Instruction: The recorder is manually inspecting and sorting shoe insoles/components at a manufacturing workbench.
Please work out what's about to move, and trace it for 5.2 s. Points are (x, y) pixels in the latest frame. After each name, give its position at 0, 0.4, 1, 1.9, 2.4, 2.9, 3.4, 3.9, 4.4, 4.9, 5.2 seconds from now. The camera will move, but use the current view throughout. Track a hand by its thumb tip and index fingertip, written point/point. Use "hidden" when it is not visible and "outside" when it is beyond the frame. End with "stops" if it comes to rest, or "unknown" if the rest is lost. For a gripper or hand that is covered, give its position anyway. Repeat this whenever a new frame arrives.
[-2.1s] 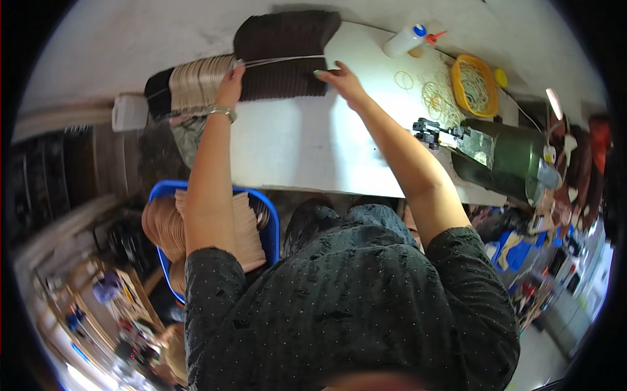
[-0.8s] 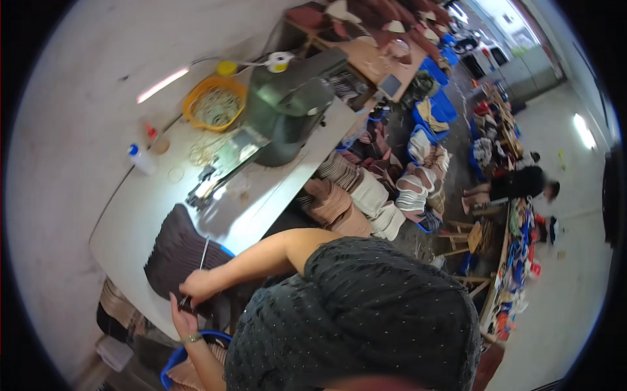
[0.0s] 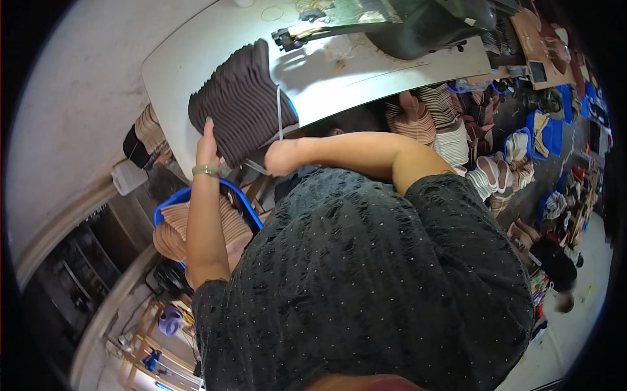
white elastic band: (280, 122) (315, 156) hidden hidden hidden hidden hidden hidden hidden hidden hidden
pink insole with dark edging: hidden hidden (193, 110) (251, 82) (286, 40) (289, 37) (276, 29) (264, 39) (270, 49) (281, 63) (295, 57)
left hand: (208, 118)/(220, 125) (206, 119)/(207, 131) (208, 123)/(194, 132) (245, 67)/(257, 52) (299, 40)/(307, 13) (301, 40)/(309, 18) (293, 25)/(305, 18) (273, 34)/(282, 23) (286, 33)/(289, 25) (287, 36)/(280, 31) (291, 33)/(276, 28)
right hand: (276, 176)/(279, 169) (308, 151)/(302, 147) (309, 98)/(308, 89) (311, 79)/(305, 84) (320, 66)/(310, 73) (318, 65)/(308, 71) (308, 46)/(300, 56) (302, 34)/(296, 43) (304, 40)/(303, 50) (307, 39)/(306, 50) (302, 78)/(298, 75)

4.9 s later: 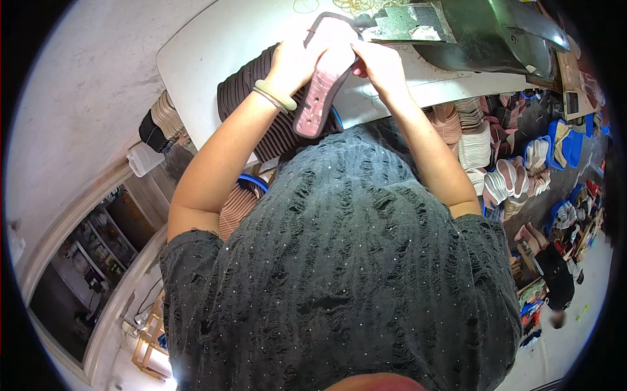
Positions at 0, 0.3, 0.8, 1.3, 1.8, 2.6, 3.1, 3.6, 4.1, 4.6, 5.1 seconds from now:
pink insole with dark edging: (325, 74) (340, 70) (338, 53) (269, 95) (208, 132) (190, 56) stops
pink insole with dark edging: hidden hidden hidden hidden hidden (309, 61) (314, 84) (317, 81) (317, 88) (322, 66) (334, 42)
left hand: (331, 41)/(321, 31) (335, 37)/(316, 27) (319, 19)/(303, 24) (228, 68)/(272, 55) (192, 112)/(213, 108) (259, 72)/(270, 64) (312, 72)/(312, 63) (323, 68)/(329, 58) (318, 73)/(325, 69) (330, 58)/(327, 41) (352, 38)/(352, 26)
right hand: (352, 46)/(350, 57) (345, 89)/(340, 84) (356, 69)/(349, 68) (312, 58)/(305, 61) (265, 121)/(267, 112) (309, 119)/(308, 88) (366, 94)/(359, 93) (350, 64)/(344, 51) (345, 71)/(341, 63) (360, 102)/(350, 98) (361, 69)/(350, 78)

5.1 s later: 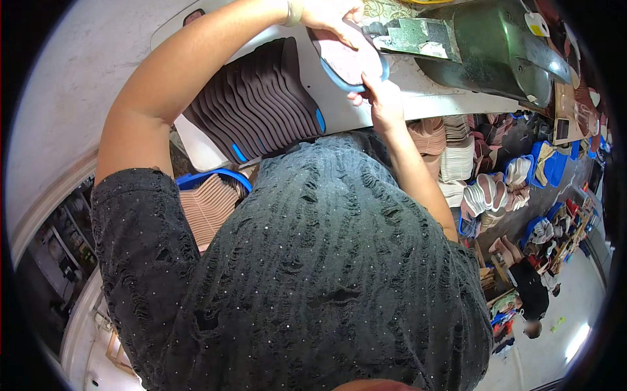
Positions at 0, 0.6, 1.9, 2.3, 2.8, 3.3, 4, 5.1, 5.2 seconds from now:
pink insole with dark edging: (341, 44) (319, 30) (329, 73) (343, 68) (349, 59) (322, 82) (319, 56) (290, 85) (290, 87)
left hand: (362, 43)/(362, 32) (341, 26)/(358, 20) (339, 47)/(326, 31) (341, 45)/(330, 34) (334, 31)/(305, 23) (256, 57)/(305, 43) (335, 108)/(318, 72) (283, 128)/(284, 83) (283, 131)/(285, 87)
right hand: (363, 75)/(350, 83) (356, 45)/(344, 55) (356, 60)/(351, 66) (353, 84)/(349, 86) (364, 73)/(357, 69) (346, 57)/(332, 49) (334, 61)/(315, 54) (310, 93)/(305, 86) (310, 96)/(306, 90)

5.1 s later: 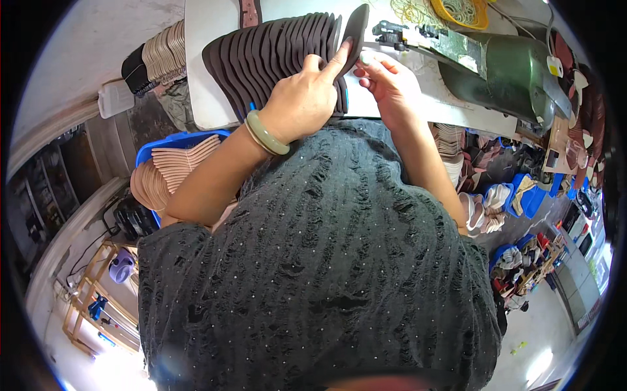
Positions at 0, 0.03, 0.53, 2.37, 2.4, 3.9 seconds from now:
pink insole with dark edging: (351, 49) (350, 51) (350, 88) (347, 85) (347, 83) (347, 47)
left hand: (330, 88)/(346, 46) (328, 91)/(345, 49) (330, 117)/(343, 74) (336, 120)/(338, 84) (337, 116)/(338, 83) (320, 87)/(341, 46)
right hand: (368, 62)/(362, 56) (368, 65)/(362, 59) (365, 91)/(358, 90) (348, 91)/(350, 104) (349, 90)/(349, 101) (357, 71)/(344, 51)

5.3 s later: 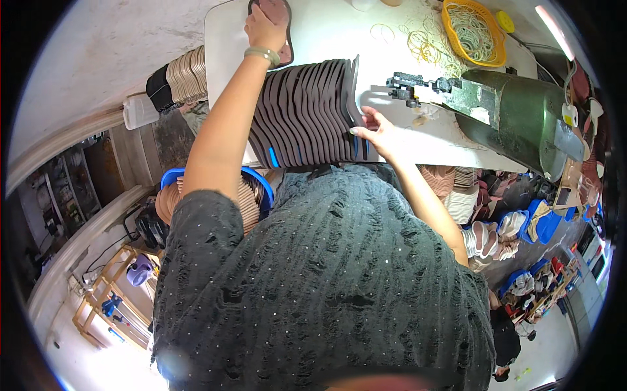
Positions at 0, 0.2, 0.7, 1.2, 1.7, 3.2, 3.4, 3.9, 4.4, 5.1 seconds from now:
pink insole with dark edging: (357, 109) (364, 95) (381, 113) (368, 113) (379, 94) (389, 105) (396, 114) (401, 98) (410, 90) (401, 69)
left hand: (287, 23)/(256, 6) (332, 58)/(336, 52) (351, 78)/(392, 89) (379, 129)/(391, 123) (382, 126)/(381, 116) (376, 136)/(390, 102) (384, 150)/(396, 128) (413, 103)/(421, 77) (432, 97)/(431, 90) (422, 73)/(430, 70)
right hand: (353, 132)/(363, 110) (361, 132)/(357, 112) (392, 132)/(378, 111) (395, 126)/(384, 118) (389, 111)/(388, 100) (381, 128)/(381, 123) (391, 124)/(397, 133) (424, 134)/(414, 131) (408, 122)/(395, 122) (418, 93)/(404, 98)

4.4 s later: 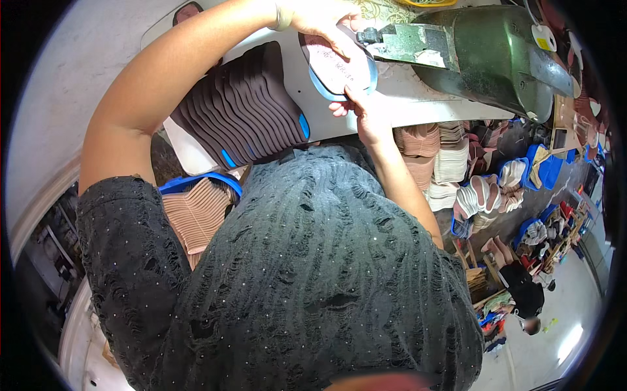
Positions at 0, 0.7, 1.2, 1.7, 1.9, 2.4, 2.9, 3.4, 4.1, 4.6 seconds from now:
pink insole with dark edging: (335, 54) (318, 36) (312, 57) (311, 65) (315, 72) (335, 80) (346, 72) (322, 91) (242, 87) (249, 96)
left hand: (356, 54)/(357, 46) (339, 32)/(354, 26) (345, 39)/(355, 25) (350, 33)/(359, 24) (337, 42)/(328, 26) (345, 46)/(334, 31) (329, 31)/(315, 20) (316, 103)/(317, 77) (242, 125)/(267, 84) (253, 137)/(272, 132)
right hand: (347, 88)/(335, 92) (345, 54)/(334, 64) (360, 55)/(351, 55) (348, 61)/(342, 70) (351, 57)/(348, 68) (345, 86)/(341, 87) (358, 77)/(352, 77) (340, 108)/(327, 92) (292, 57)/(300, 27) (283, 25)/(270, 24)

